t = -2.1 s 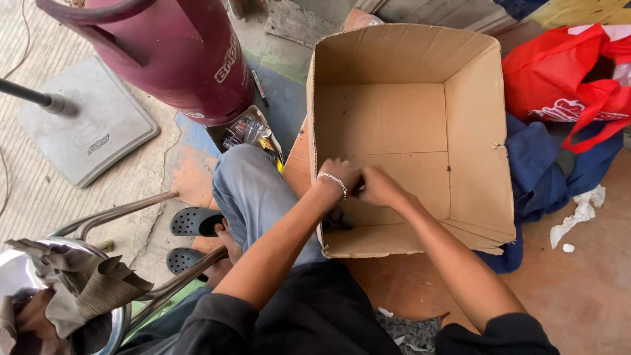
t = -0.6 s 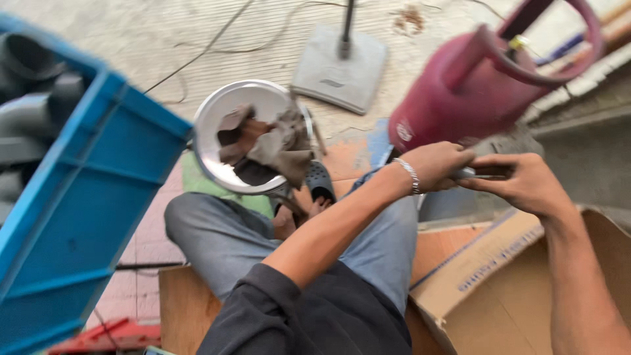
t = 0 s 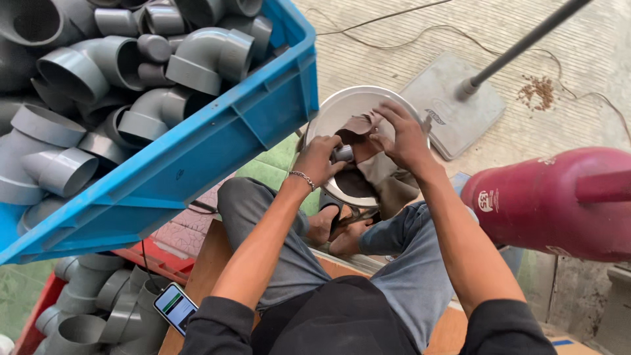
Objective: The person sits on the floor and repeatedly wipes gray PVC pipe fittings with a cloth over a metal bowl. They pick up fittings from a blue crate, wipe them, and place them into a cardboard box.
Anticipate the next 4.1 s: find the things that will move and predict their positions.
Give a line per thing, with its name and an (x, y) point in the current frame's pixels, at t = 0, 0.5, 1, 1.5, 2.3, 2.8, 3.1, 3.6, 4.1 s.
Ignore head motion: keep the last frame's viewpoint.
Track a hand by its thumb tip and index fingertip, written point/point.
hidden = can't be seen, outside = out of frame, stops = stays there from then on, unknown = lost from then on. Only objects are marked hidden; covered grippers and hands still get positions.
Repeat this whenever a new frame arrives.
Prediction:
brown and gray cloth rag: (380, 163) (406, 126) (382, 128) (386, 131) (393, 134) (387, 127) stops
small gray PVC fitting: (342, 154) (332, 152) (324, 157) (328, 158) (328, 159) stops
left hand: (343, 166)/(341, 148) (335, 161)/(331, 145) (336, 163)/(330, 147) (337, 160)/(332, 152) (332, 153)/(331, 151) (330, 158)/(330, 152) (337, 159)/(334, 152) (339, 155)/(333, 149) (340, 164)/(335, 156)
right hand: (373, 138)/(372, 110) (441, 65)/(444, 68) (337, 149)/(330, 139) (338, 151)/(334, 141) (329, 157)/(332, 138) (327, 150)/(335, 127) (328, 167)/(336, 140) (323, 151)/(335, 127) (326, 175)/(337, 143)

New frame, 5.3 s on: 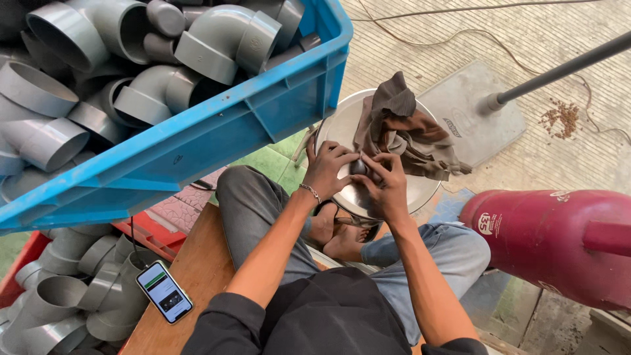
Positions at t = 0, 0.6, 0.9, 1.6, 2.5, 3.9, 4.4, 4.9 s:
brown and gray cloth rag: (406, 130) (405, 135) (400, 134) (397, 135) (393, 134) (394, 137) (396, 137) (394, 129)
left hand: (354, 179)/(358, 159) (356, 175)/(353, 156) (355, 169)/(353, 160) (357, 176)/(349, 165) (351, 163)/(351, 140) (348, 159)/(350, 161) (350, 166)/(354, 146) (355, 170)/(348, 154)
right hand: (354, 176)/(364, 157) (389, 154)/(370, 156) (348, 169)/(355, 154) (352, 176)/(358, 149) (348, 179)/(348, 175) (350, 172)/(366, 153) (362, 175)/(363, 152) (369, 170)/(376, 160)

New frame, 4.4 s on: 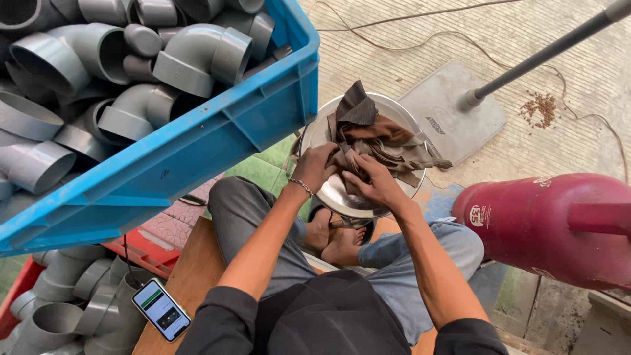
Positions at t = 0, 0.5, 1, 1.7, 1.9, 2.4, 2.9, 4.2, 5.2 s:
brown and gray cloth rag: (377, 136) (374, 129) (370, 122) (378, 130) (381, 131) (383, 133) (381, 134) (384, 133) (380, 126)
right hand: (347, 174)/(346, 152) (354, 170)/(359, 159) (335, 160)/(346, 151) (345, 152)/(356, 158) (343, 153)/(357, 163) (341, 176)/(345, 161) (353, 170)/(349, 166) (360, 171)/(348, 156) (342, 173)/(354, 147)

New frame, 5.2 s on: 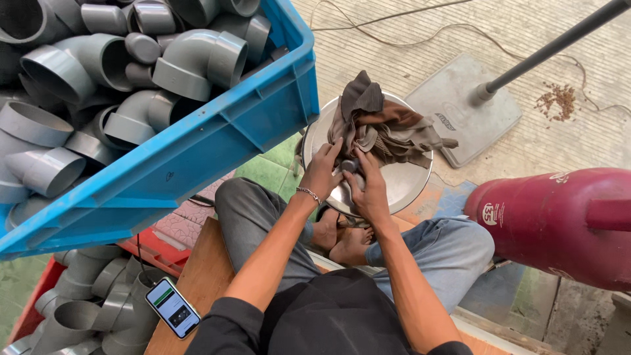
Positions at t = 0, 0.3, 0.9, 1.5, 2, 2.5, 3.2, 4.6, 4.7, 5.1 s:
brown and gray cloth rag: (383, 123) (382, 141) stops
small gray PVC fitting: (348, 167) (349, 164) (312, 123) hidden hidden hidden hidden hidden hidden hidden
small gray PVC fitting: hidden hidden hidden hidden hidden hidden hidden hidden (559, 335) (360, 202)
left hand: (340, 174)/(341, 138) (338, 169)/(346, 146) (316, 134)/(313, 107) (74, 149)/(54, 138) (214, 117)/(210, 101) (501, 312)/(513, 309) outside outside (542, 349)/(565, 320) (363, 210)/(360, 190)
right hand: (344, 172)/(356, 146) (336, 170)/(355, 160) (291, 140)/(305, 115) (34, 158)/(51, 131) (204, 110)/(208, 110) (529, 319)/(525, 320) outside outside (575, 350)/(572, 341) (365, 204)/(369, 198)

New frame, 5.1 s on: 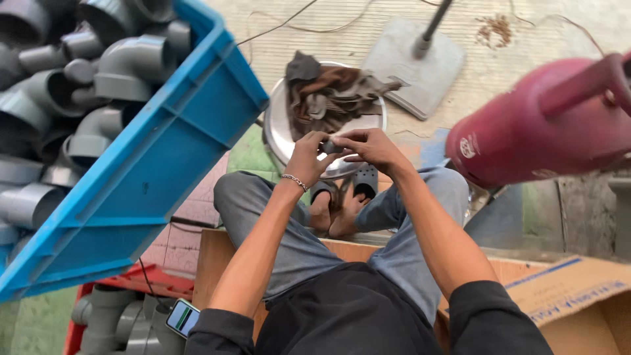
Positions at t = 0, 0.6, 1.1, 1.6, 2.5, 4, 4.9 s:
brown and gray cloth rag: (330, 96) (333, 93) (335, 99) (337, 105) stops
small gray PVC fitting: (331, 147) (305, 141) (301, 148) (302, 148) (299, 146) hidden hidden
left hand: (338, 156)/(330, 139) (310, 149)/(300, 132) (312, 149)/(302, 141) (312, 152)/(306, 140) (309, 148)/(306, 139) (303, 118)/(311, 145) (302, 106)/(317, 123)
right hand: (332, 142)/(337, 140) (349, 111)/(351, 105) (298, 122)/(293, 112) (311, 138)/(306, 129) (300, 148)/(303, 113) (302, 125)/(307, 117) (308, 111)/(313, 118)

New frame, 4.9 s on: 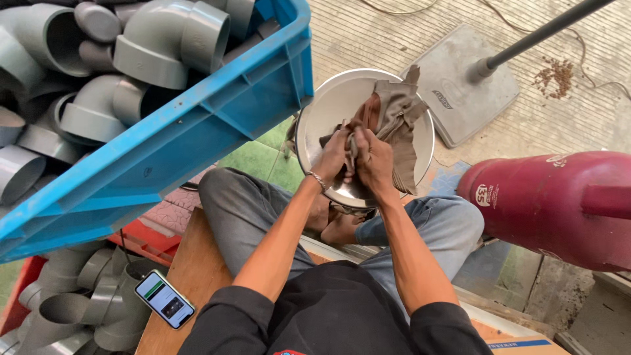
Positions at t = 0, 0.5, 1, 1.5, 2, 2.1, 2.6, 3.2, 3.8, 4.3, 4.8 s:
small gray PVC fitting: hidden hidden hidden hidden hidden hidden hidden hidden (338, 136) (323, 138) (154, 98)
left hand: (350, 124)/(358, 144) (340, 129)/(354, 137) (344, 126)/(342, 122) (342, 127)/(342, 122) (350, 131)/(353, 127) (345, 132)/(352, 134) (342, 129)/(354, 144) (349, 121)/(343, 137) (344, 124)/(327, 129) (318, 128)/(317, 124) (191, 105)/(163, 76)
right hand: (357, 134)/(356, 138) (345, 140)/(355, 133) (346, 152)/(347, 130) (346, 145)/(357, 126) (348, 143)/(357, 122) (354, 133)/(359, 140) (344, 146)/(355, 138) (353, 134)/(353, 130) (353, 145)/(357, 122) (319, 151)/(316, 129) (164, 124)/(119, 95)

